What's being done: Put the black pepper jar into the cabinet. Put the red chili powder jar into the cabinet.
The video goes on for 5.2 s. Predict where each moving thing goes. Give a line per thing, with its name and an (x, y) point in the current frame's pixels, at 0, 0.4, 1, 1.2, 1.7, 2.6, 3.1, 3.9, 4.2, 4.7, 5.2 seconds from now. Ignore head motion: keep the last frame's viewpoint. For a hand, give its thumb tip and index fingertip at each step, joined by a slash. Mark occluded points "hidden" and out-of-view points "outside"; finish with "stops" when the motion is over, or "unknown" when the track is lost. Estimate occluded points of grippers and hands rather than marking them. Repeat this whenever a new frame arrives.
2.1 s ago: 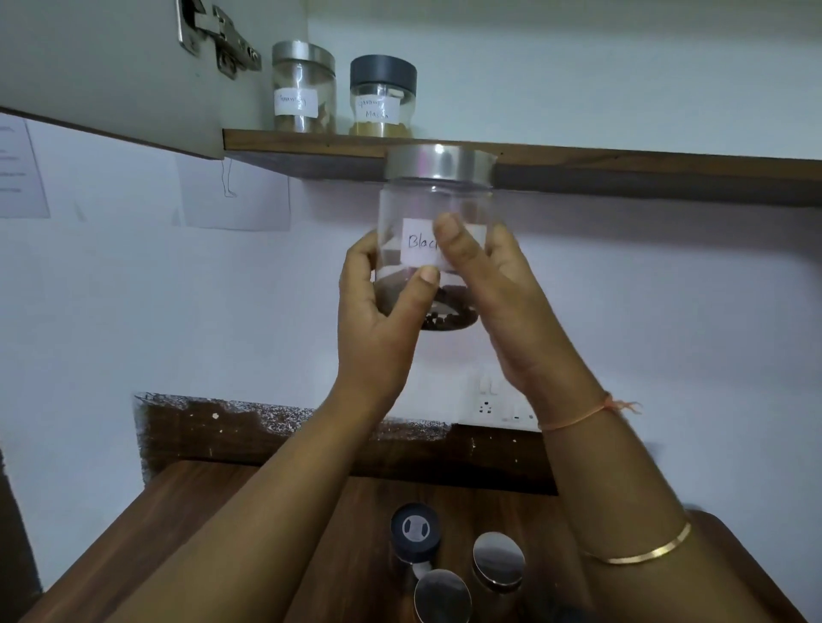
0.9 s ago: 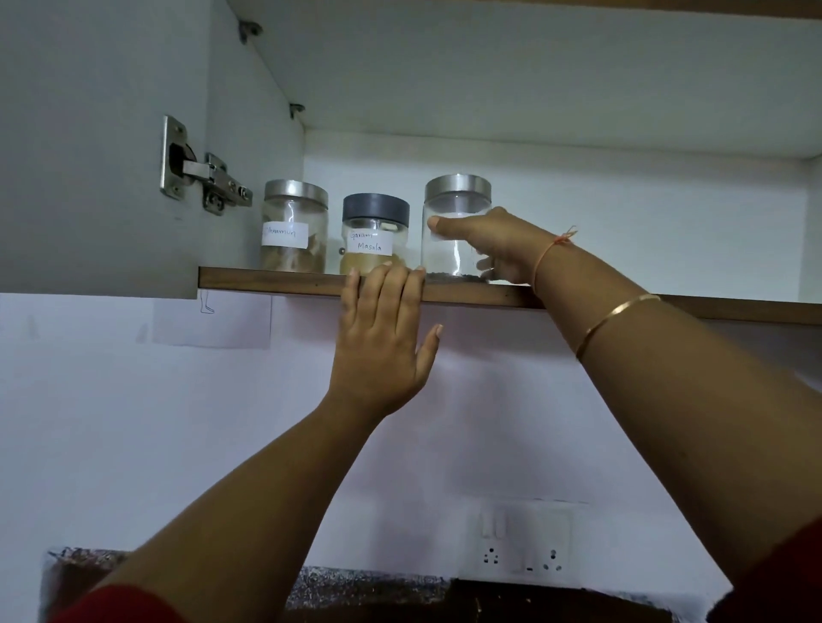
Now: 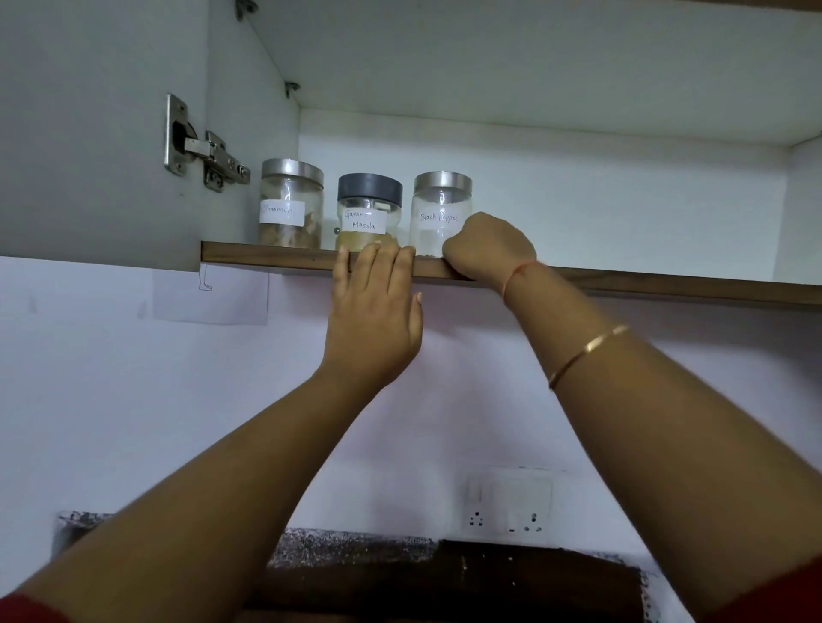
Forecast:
red chili powder jar: outside outside outside outside outside outside outside (468, 622) outside outside (464, 611)
left hand: (413, 293)/(402, 250) (414, 364)/(404, 310) outside outside outside (346, 536)/(411, 556) (438, 528)/(413, 485) (506, 540)/(392, 458) (516, 542)/(397, 454) (516, 545)/(399, 458) (499, 538)/(394, 465)
right hand: (458, 246)/(462, 254) (450, 358)/(458, 317) outside outside outside (427, 499)/(422, 448) (480, 430)/(449, 434) (499, 422)/(435, 444) (477, 486)/(442, 470) (470, 478)/(434, 464) (498, 415)/(427, 426)

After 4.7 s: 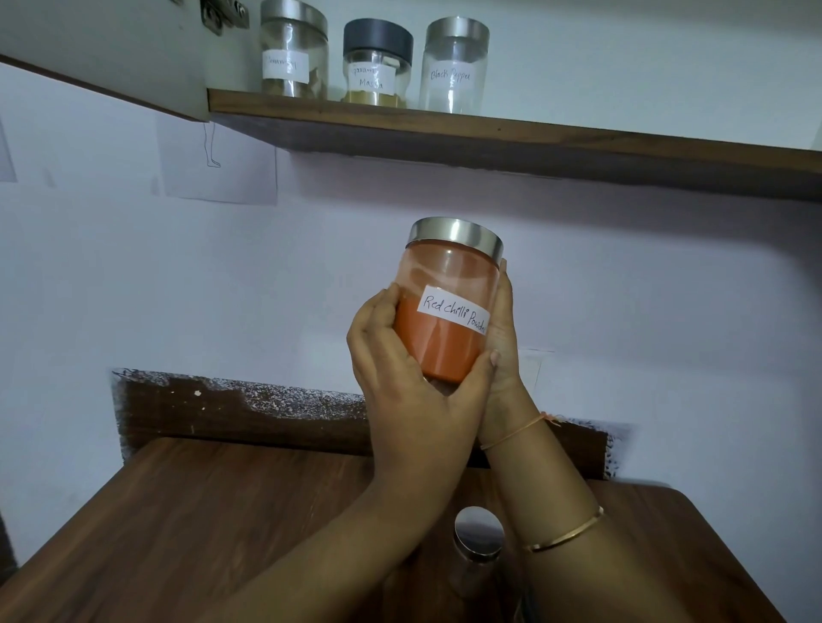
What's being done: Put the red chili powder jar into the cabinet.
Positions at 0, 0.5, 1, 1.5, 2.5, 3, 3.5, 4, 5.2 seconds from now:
red chili powder jar: (447, 301) (439, 300) (437, 297) (441, 299) (584, 40) (565, 35) (540, 77) (527, 89) (530, 81)
left hand: (494, 352)/(400, 283) (481, 349)/(396, 286) (470, 343)/(406, 283) (461, 354)/(429, 303) (503, 183)/(490, 89) (474, 135)/(468, 118) (475, 137)/(463, 119) (474, 136)/(463, 118) (378, 436)/(370, 400)
right hand: (462, 320)/(432, 311) (491, 264)/(427, 275) (493, 245)/(435, 266) (496, 243)/(443, 257) (545, 60)/(589, 39) (529, 55)/(578, 32) (509, 104)/(530, 94) (492, 114)/(524, 110) (425, 421)/(425, 396)

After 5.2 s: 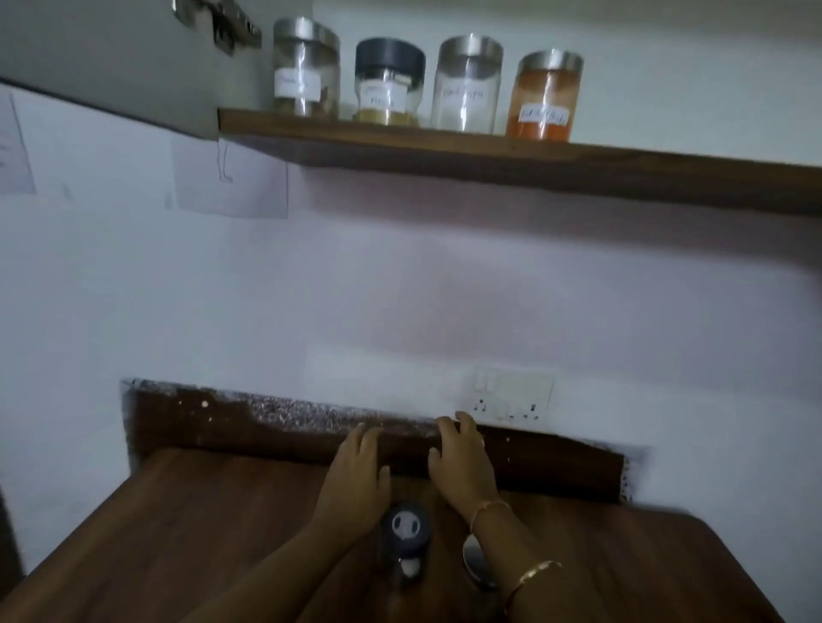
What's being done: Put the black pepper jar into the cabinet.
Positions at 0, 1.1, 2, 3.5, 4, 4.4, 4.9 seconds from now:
black pepper jar with grey lid: (406, 542) (397, 536) (396, 382) (513, 297) (528, 290) (531, 275) (526, 274)
left hand: (385, 458)/(377, 420) (362, 525)/(357, 502) (372, 379)/(409, 389) (540, 337)/(461, 256) (556, 357)/(472, 250) (533, 338)/(474, 239) (527, 337)/(474, 254)
right hand: (433, 443)/(434, 416) (401, 515)/(406, 517) (428, 333)/(430, 333) (553, 267)/(476, 265) (568, 252)/(493, 255) (574, 223)/(515, 235) (564, 217)/(536, 229)

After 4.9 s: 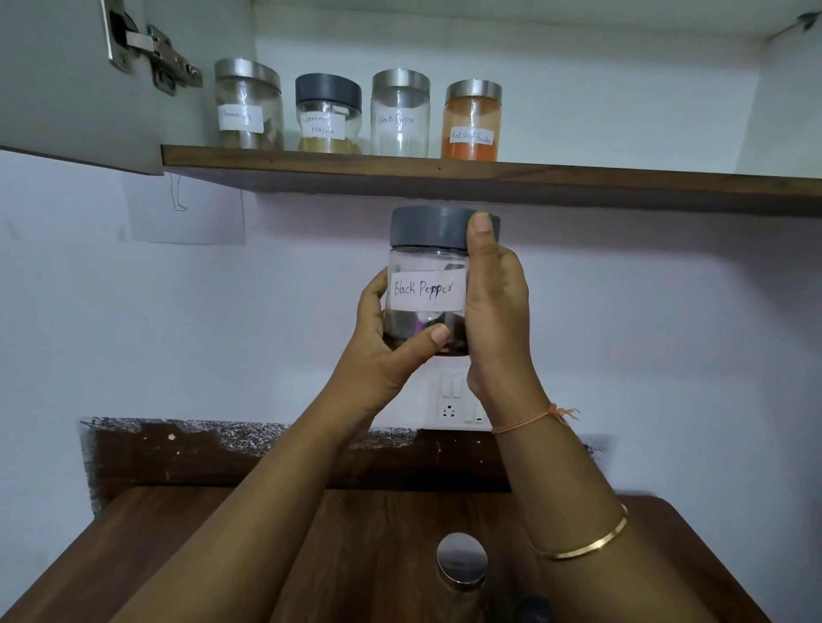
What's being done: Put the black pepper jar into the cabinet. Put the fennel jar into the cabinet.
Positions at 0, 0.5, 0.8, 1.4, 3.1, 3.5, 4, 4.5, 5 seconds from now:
black pepper jar with grey lid: (434, 280) (436, 263) (488, 231) (578, 83) (536, 132) stops
left hand: (449, 335)/(407, 266) (468, 309)/(400, 247) (518, 301)/(438, 206) (496, 178)/(489, 146) (490, 188)/(484, 165) (487, 279)/(489, 225) (405, 539)/(407, 536) outside (405, 621)/(415, 619)
right hand: (474, 229)/(458, 241) (427, 266)/(451, 246) (459, 240)/(502, 210) (547, 80)/(599, 70) (548, 169)/(567, 150) (542, 202)/(532, 213) (482, 497)/(478, 494) outside outside/(473, 606)

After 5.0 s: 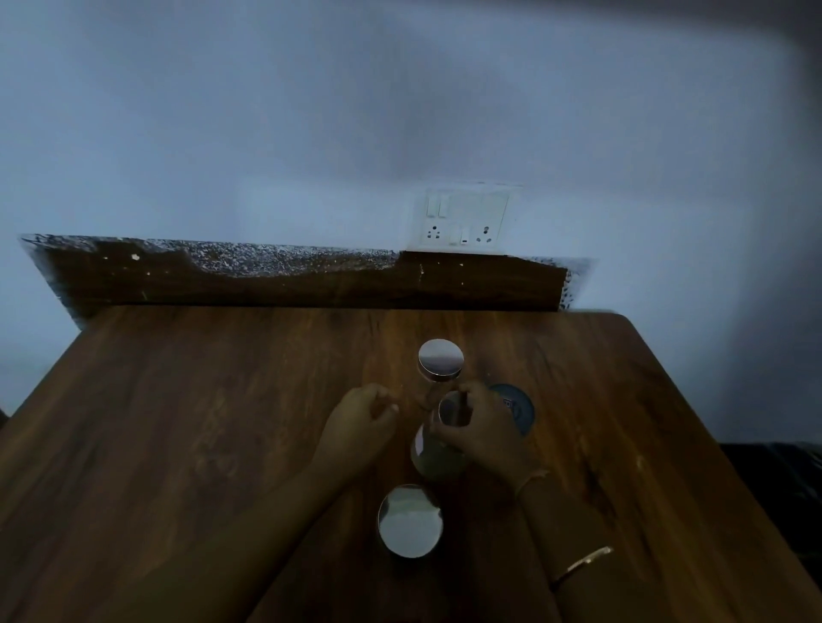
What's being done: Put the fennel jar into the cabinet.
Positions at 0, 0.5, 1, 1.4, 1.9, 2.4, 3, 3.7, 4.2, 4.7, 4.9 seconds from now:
fennel jar with steel lid: (443, 437) (439, 295) (457, 155) (471, 66) (493, 49) (500, 15) outside outside outside outside outside
left hand: (391, 400)/(399, 399) (408, 311)/(405, 288) (465, 235)/(431, 184) (514, 191)/(401, 76) (545, 182)/(413, 49) (539, 155)/(453, 54) (537, 92)/(426, 10) outside outside outside outside
right hand: (429, 422)/(451, 390) (472, 257)/(483, 218) (524, 74)/(502, 59) (562, 31)/(446, 39) (583, 1)/(465, 23) outside outside outside outside outside outside

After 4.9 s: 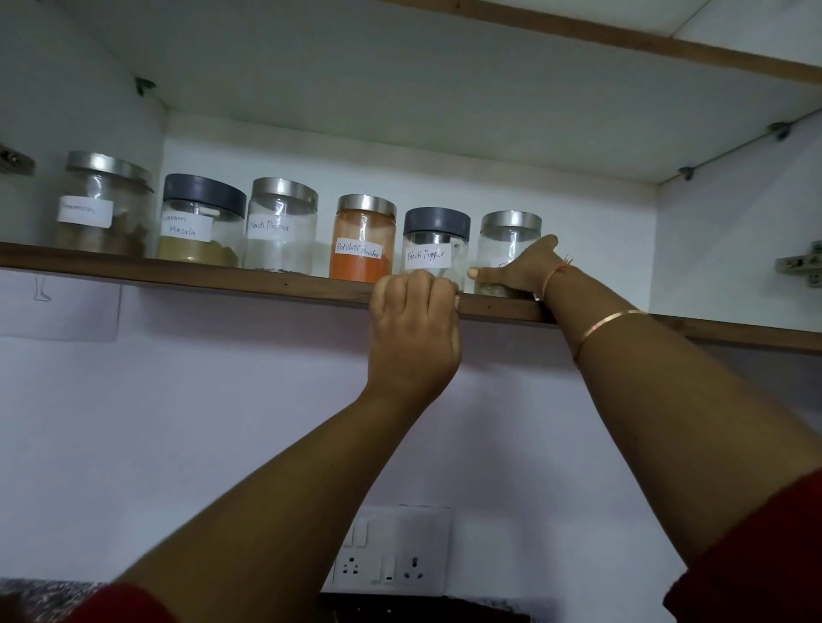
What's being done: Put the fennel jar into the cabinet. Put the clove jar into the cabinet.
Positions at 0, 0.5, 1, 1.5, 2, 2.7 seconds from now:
left hand: (443, 297)/(441, 296) (441, 306)/(443, 301) (365, 498)/(385, 416) outside outside outside
right hand: (468, 269)/(538, 247) (507, 272)/(526, 281) (423, 425)/(450, 383) outside outside outside

